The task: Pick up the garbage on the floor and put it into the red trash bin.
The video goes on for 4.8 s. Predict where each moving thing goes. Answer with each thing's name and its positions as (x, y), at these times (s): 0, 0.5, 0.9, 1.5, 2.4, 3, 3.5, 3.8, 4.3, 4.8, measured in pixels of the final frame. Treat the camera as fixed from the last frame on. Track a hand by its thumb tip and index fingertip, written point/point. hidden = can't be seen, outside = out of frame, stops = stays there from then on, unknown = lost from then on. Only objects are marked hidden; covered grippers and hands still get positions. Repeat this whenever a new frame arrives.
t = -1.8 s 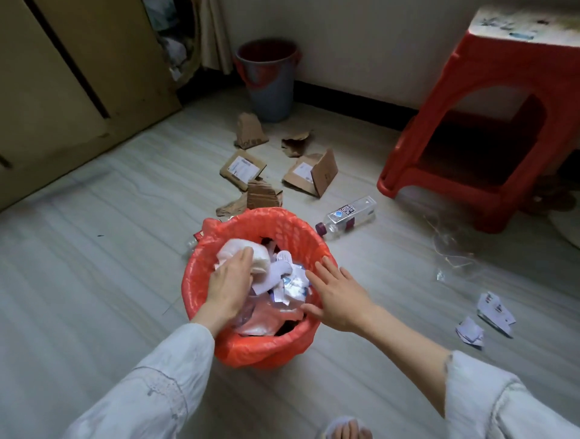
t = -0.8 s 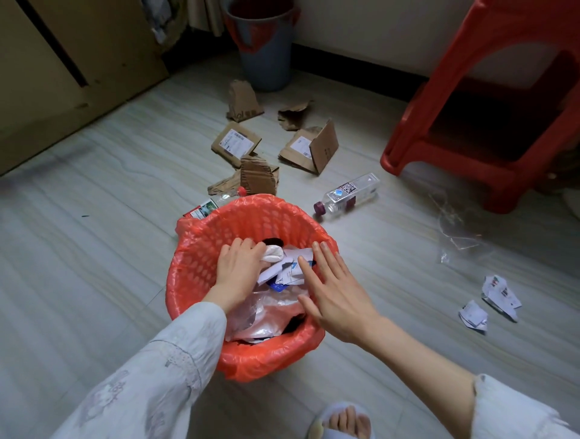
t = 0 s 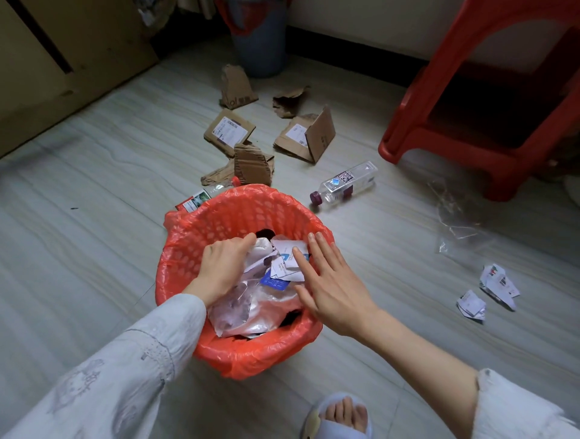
trash bin with red liner: (245, 282) (245, 282) (245, 282) (245, 282) (245, 282) (245, 282) (245, 282) (245, 282) (248, 285) (353, 289)
folded white tissue: (259, 250) (256, 241) (260, 234) outside stops
small white paper scraps: (471, 306) (471, 306) (471, 306) (471, 306) (462, 302) (452, 298) (379, 249) (248, 259) hidden hidden
larger printed paper scraps: (499, 285) (499, 285) (499, 285) (499, 285) (474, 287) (466, 317) (377, 245) (292, 224) outside outside
left hand: (243, 250)/(249, 240) (234, 240)/(246, 225) (260, 241)/(268, 218) (486, 296)/(496, 285) (449, 309)/(444, 313) (442, 292)/(448, 285) (372, 254)/(380, 248) (238, 272)/(245, 260) (251, 354)/(243, 307) (345, 371)/(346, 348)
right hand: (299, 282)/(304, 255) (299, 285)/(304, 270) (323, 281)/(315, 241) outside/(571, 303) (507, 298)/(498, 291) (516, 321)/(512, 320) (452, 260)/(438, 258) (326, 239)/(316, 223) (287, 357)/(290, 326) (410, 346)/(399, 333)

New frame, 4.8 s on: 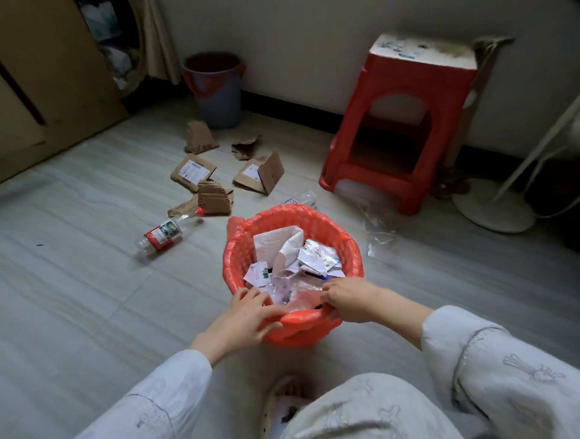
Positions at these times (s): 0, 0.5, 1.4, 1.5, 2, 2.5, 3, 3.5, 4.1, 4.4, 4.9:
trash bin with red liner: (294, 275) (456, 292) (489, 251) stops
clear plastic bag: (380, 232) (380, 232) (380, 232) (380, 232) (369, 256) (368, 314) (365, 293) (342, 306) (356, 297) (363, 282) (420, 240)
left hand: (284, 324)/(287, 315) (422, 309)/(442, 310) (346, 292)/(351, 270) (335, 299)/(339, 274) (331, 280)/(331, 264) (371, 300)/(376, 267) (362, 270)/(360, 262) (329, 277)/(302, 260) (360, 282)/(357, 280) (363, 262)/(366, 262) (422, 207)/(422, 208)
right hand: (330, 304)/(326, 300) (491, 338)/(486, 324) (399, 268)/(391, 240) (393, 249)/(385, 225) (371, 283)/(369, 279) (366, 340)/(368, 348) (373, 292)/(377, 284) (360, 310)/(357, 285) (373, 289)/(368, 284) (377, 275)/(373, 264) (432, 229)/(439, 206)

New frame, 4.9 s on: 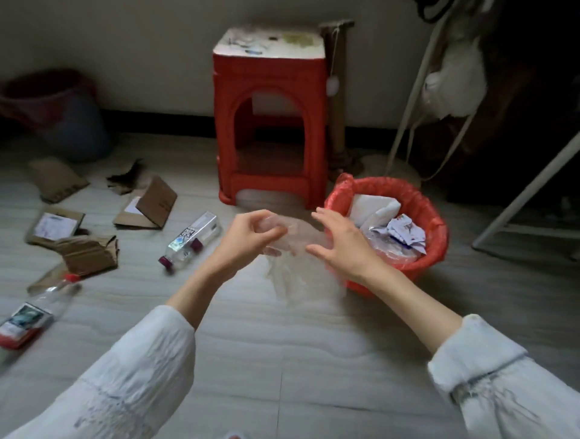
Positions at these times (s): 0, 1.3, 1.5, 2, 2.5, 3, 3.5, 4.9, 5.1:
clear plastic bag: (301, 258) (343, 286) (329, 292) (323, 274) (394, 230) (379, 230) (364, 236) (379, 230) (385, 233)
left hand: (285, 229)/(286, 230) (333, 272)/(312, 265) (324, 255)/(310, 268) (310, 249)/(310, 248) (368, 219)/(373, 229) (360, 257)/(358, 258) (359, 252)/(358, 254) (358, 256)/(358, 254) (360, 245)/(357, 243)
right hand: (305, 247)/(309, 217) (350, 257)/(337, 260) (341, 247)/(327, 235) (306, 293)/(315, 233) (394, 231)/(387, 231) (378, 246)/(390, 242) (364, 254)/(364, 251) (378, 239)/(378, 246) (413, 242)/(411, 235)

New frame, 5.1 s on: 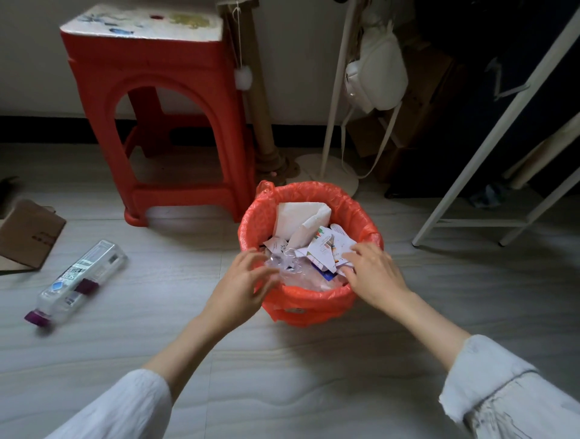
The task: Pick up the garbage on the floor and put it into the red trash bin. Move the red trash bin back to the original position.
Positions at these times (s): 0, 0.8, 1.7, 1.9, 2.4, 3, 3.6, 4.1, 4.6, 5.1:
trash bin with red liner: (310, 253) (336, 222) hidden hidden hidden hidden outside outside outside outside
left hand: (278, 276)/(277, 270) (215, 167)/(237, 183) unknown
right hand: (343, 261)/(342, 251) (447, 202)/(440, 202) unknown

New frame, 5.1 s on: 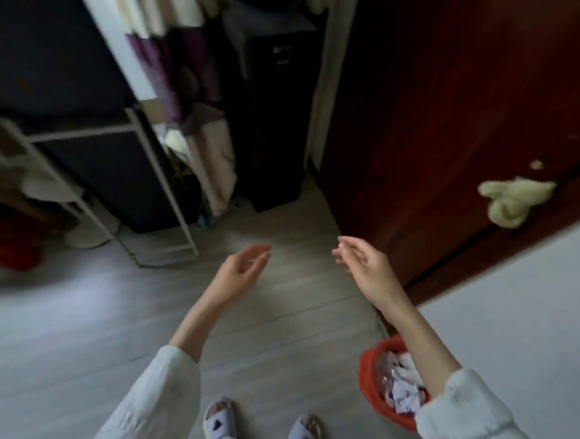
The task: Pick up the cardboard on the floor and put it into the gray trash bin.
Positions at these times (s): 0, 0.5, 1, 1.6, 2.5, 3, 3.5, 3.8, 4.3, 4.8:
left hand: (268, 253)/(275, 247) outside outside unknown
right hand: (337, 245)/(333, 239) outside outside outside unknown

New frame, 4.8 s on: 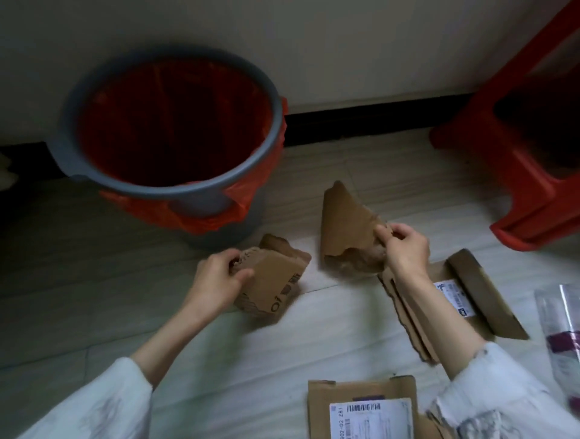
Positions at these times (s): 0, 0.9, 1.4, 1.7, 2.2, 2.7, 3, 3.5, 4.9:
torn cardboard piece with black lettering: (270, 278) (183, 126) hidden hidden hidden hidden hidden hidden hidden
curled torn cardboard piece: (352, 232) (290, 31) (221, 99) (202, 169) (202, 169) hidden hidden hidden hidden
flat cardboard with shipping label: (365, 416) (365, 416) (365, 416) (365, 416) (365, 416) (365, 416) (364, 420) (371, 371) (195, 151)
folded cardboard with shipping label: (453, 301) (453, 301) (453, 301) (453, 301) (453, 301) (453, 301) (438, 299) (431, 296) (368, 106)
left hand: (252, 265)/(249, 254) (146, 147)/(161, 126) (156, 197)/(164, 183) (160, 205)/(162, 182) (258, 209)/(269, 195) (344, 367)/(345, 342) (333, 399)/(332, 377) (342, 336)/(346, 333) (147, 121)/(160, 109)
right hand: (379, 225)/(376, 230) (304, 24)/(299, 12) (207, 110)/(199, 100) (187, 137)/(171, 115) (318, 180)/(308, 168) (441, 325)/(444, 307) (479, 332)/(486, 315) (499, 314)/(498, 303) (450, 72)/(457, 45)

